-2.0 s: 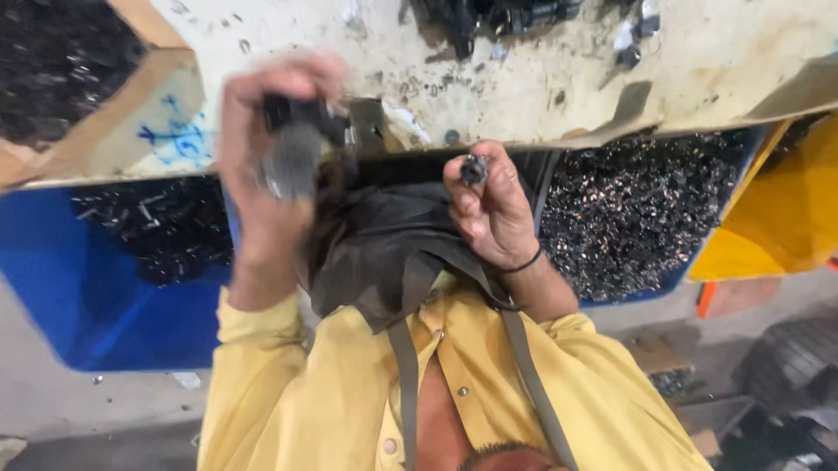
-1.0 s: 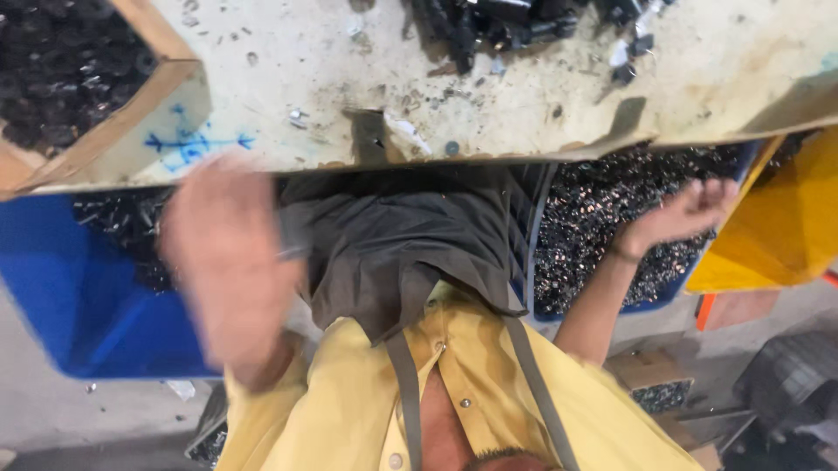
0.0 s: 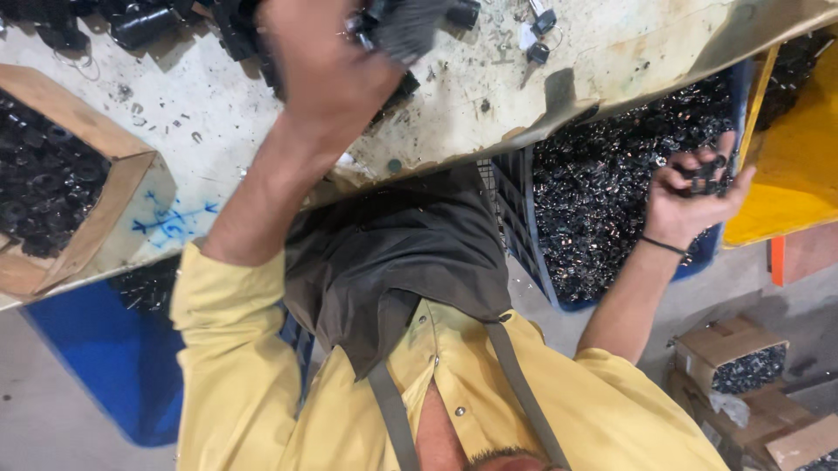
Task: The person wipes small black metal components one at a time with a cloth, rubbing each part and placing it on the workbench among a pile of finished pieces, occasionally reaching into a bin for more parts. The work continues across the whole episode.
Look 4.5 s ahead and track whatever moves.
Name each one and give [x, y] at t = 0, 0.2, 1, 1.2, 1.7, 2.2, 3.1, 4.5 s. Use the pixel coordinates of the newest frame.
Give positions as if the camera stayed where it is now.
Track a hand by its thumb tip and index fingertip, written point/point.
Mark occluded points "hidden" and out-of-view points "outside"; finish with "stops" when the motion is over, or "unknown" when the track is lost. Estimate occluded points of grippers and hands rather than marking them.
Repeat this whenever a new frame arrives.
handful of small black contact pieces: [703, 177] [710, 184] hidden hidden [431, 213] [454, 218] [439, 213] [463, 211]
black cylindrical lock housing: [371, 24] [376, 76] [396, 257] hidden hidden hidden hidden hidden
left hand: [417, 14]/outside [284, 65]/[300, 55] [417, 271]/[391, 200] [410, 294]/[411, 203] [232, 310]/[177, 280] unknown
right hand: [756, 160]/[739, 135] [745, 169]/[747, 142] [406, 260]/[413, 247] [413, 267]/[411, 251] [447, 185]/[419, 192] [466, 197]/[433, 177] [452, 185]/[443, 189] [472, 184]/[439, 174]

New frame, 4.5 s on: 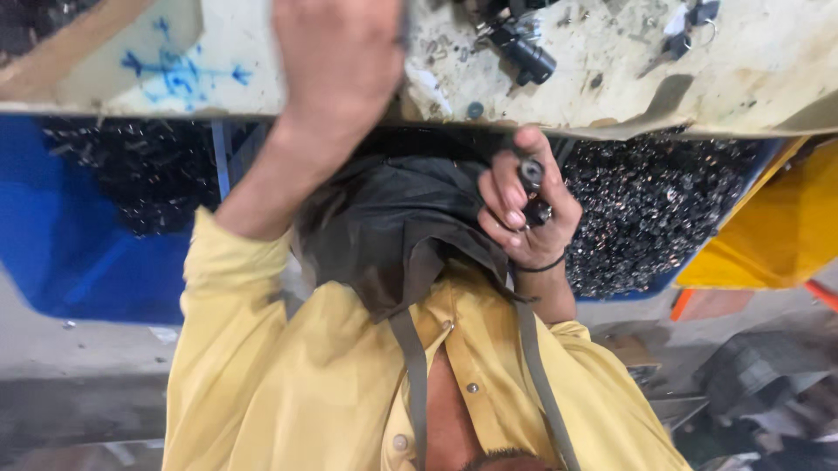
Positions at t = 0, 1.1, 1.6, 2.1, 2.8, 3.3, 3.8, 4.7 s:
handful of small black contact pieces: [532, 190] hidden [536, 156] [520, 188] [514, 200] [508, 210] [531, 177] [484, 212]
right hand: [553, 165]/[524, 140] [458, 217]/[465, 215] [561, 147]/[543, 110] [555, 172]/[514, 146] [455, 235]/[457, 223] [512, 186]/[493, 171] [561, 153]/[528, 132] [494, 220]/[499, 206]

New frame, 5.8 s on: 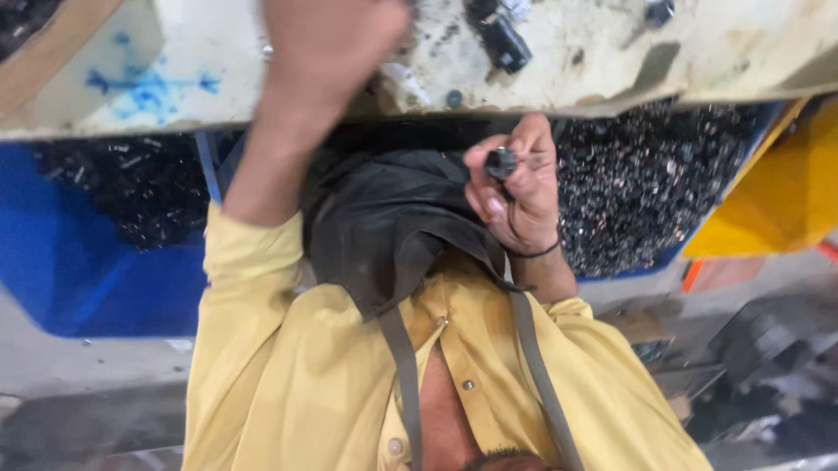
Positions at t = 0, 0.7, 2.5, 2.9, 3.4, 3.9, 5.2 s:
handful of small black contact pieces: [500, 164] hidden [487, 134] [439, 204] [470, 170] [499, 138] hidden
black cylindrical lock housing: hidden hidden [217, 14] [425, 200] hidden hidden hidden
left hand: [377, 31]/[356, 30] [445, 256]/[463, 141] [237, 30]/outside [452, 214]/[445, 120] [313, 242]/[309, 147] [253, 74]/[272, 9] [423, 272]/[465, 148]
right hand: [527, 167]/[517, 148] [448, 216]/[447, 213] [517, 134]/[499, 113] [462, 205]/[473, 197] [493, 214]/[465, 191] [532, 144]/[492, 137] [442, 233]/[433, 219]

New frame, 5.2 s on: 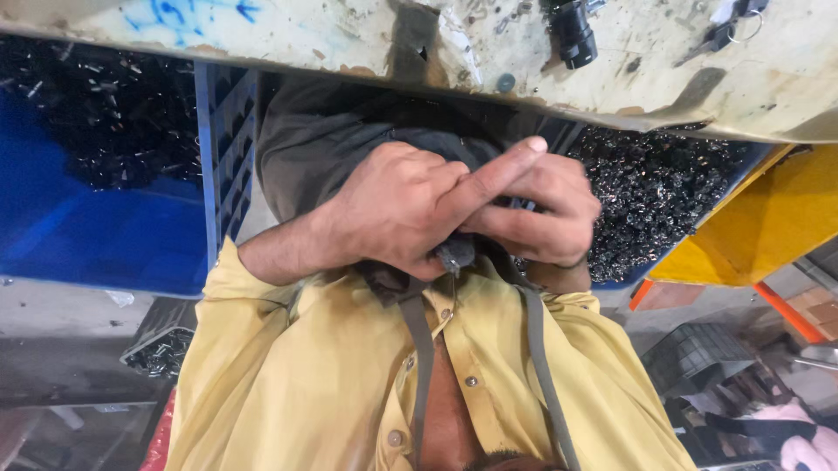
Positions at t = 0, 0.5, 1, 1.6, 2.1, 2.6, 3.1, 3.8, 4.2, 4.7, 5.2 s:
handful of small black contact pieces: hidden [548, 110] [552, 140] hidden hidden hidden hidden hidden hidden hidden hidden
handful of small black contact pieces: hidden hidden hidden hidden hidden hidden hidden [708, 220] [706, 219] [506, 128] [469, 130]
black cylindrical lock housing: hidden hidden hidden hidden hidden hidden hidden hidden [432, 29] [448, 154] outside
left hand: [434, 259]/[515, 138] [266, 92]/[202, 8] outside [450, 259]/[532, 140] [300, 183]/[254, 47] unknown
right hand: [471, 223]/[467, 207] [585, 116]/[581, 85] [583, 152]/[564, 128] [486, 226]/[485, 217] [686, 172]/[700, 159] unknown

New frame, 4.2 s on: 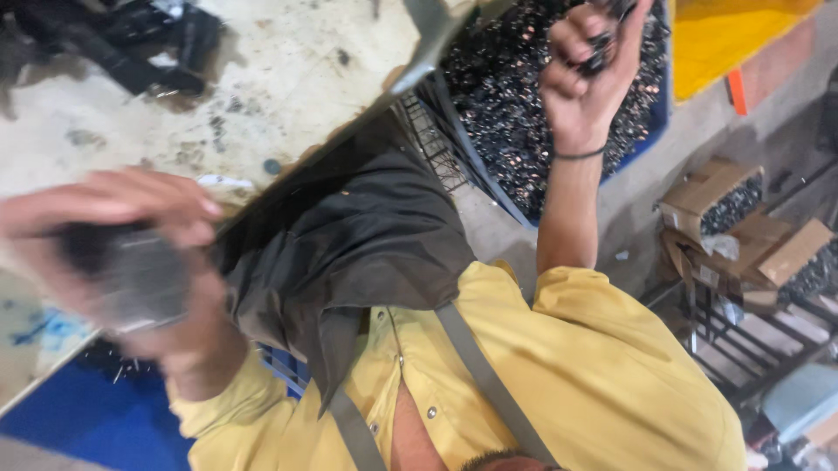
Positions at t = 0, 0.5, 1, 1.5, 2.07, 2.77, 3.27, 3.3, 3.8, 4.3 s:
handful of small black contact pieces: [601, 42] [297, 186] [273, 215] [293, 197] [299, 184] [306, 168] [345, 182] [341, 184] hidden hidden
black cylindrical lock housing: [89, 246] [274, 244] outside [264, 291] [273, 291] hidden hidden hidden hidden hidden
black cylindrical lock housing: hidden hidden hidden hidden hidden hidden [82, 159] [82, 159] [308, 268] hidden
left hand: [193, 236]/[103, 213] [290, 254]/[240, 209] outside [276, 257]/[228, 254] [296, 285]/[210, 245] [118, 331]/[41, 303] unknown
right hand: [641, 6]/[608, 12] [277, 202]/[293, 187] [257, 189]/[236, 193] [285, 197]/[294, 180] [299, 274]/[288, 271] [324, 159]/[269, 138] [360, 174]/[330, 157] [358, 174]/[326, 156] [325, 280]/[322, 248] [351, 286]/[336, 279]

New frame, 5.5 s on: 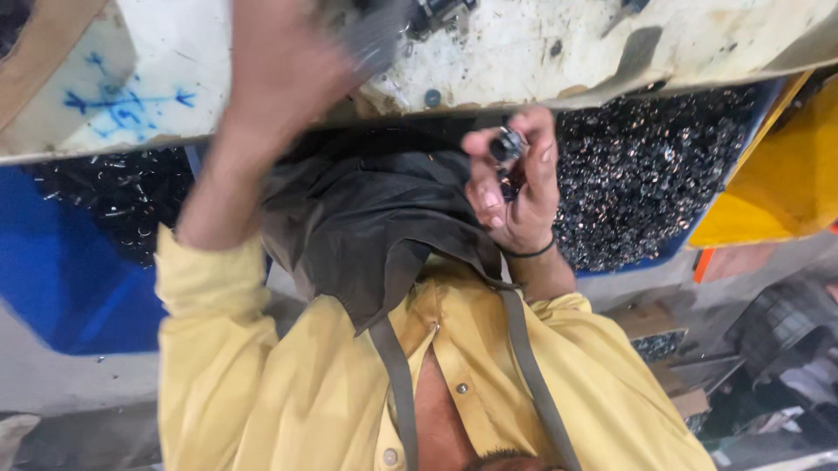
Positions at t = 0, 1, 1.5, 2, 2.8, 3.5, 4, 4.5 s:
handful of small black contact pieces: [507, 149] [546, 119] [568, 102] [520, 151] [455, 176] [470, 168] [481, 163] [500, 161]
left hand: [367, 36]/[360, 1] [415, 261]/[412, 150] [194, 262]/[113, 203] [426, 45]/[424, 11] [431, 183]/[424, 166] [399, 263]/[442, 147] [375, 113]/[354, 18] [350, 34]/[332, 11]
right hand: [545, 155]/[523, 135] [403, 237]/[416, 225] [590, 92]/[602, 35] [550, 136]/[515, 134] [468, 186]/[479, 176] [420, 225]/[407, 215] [516, 146]/[470, 159] [525, 148]/[500, 151]

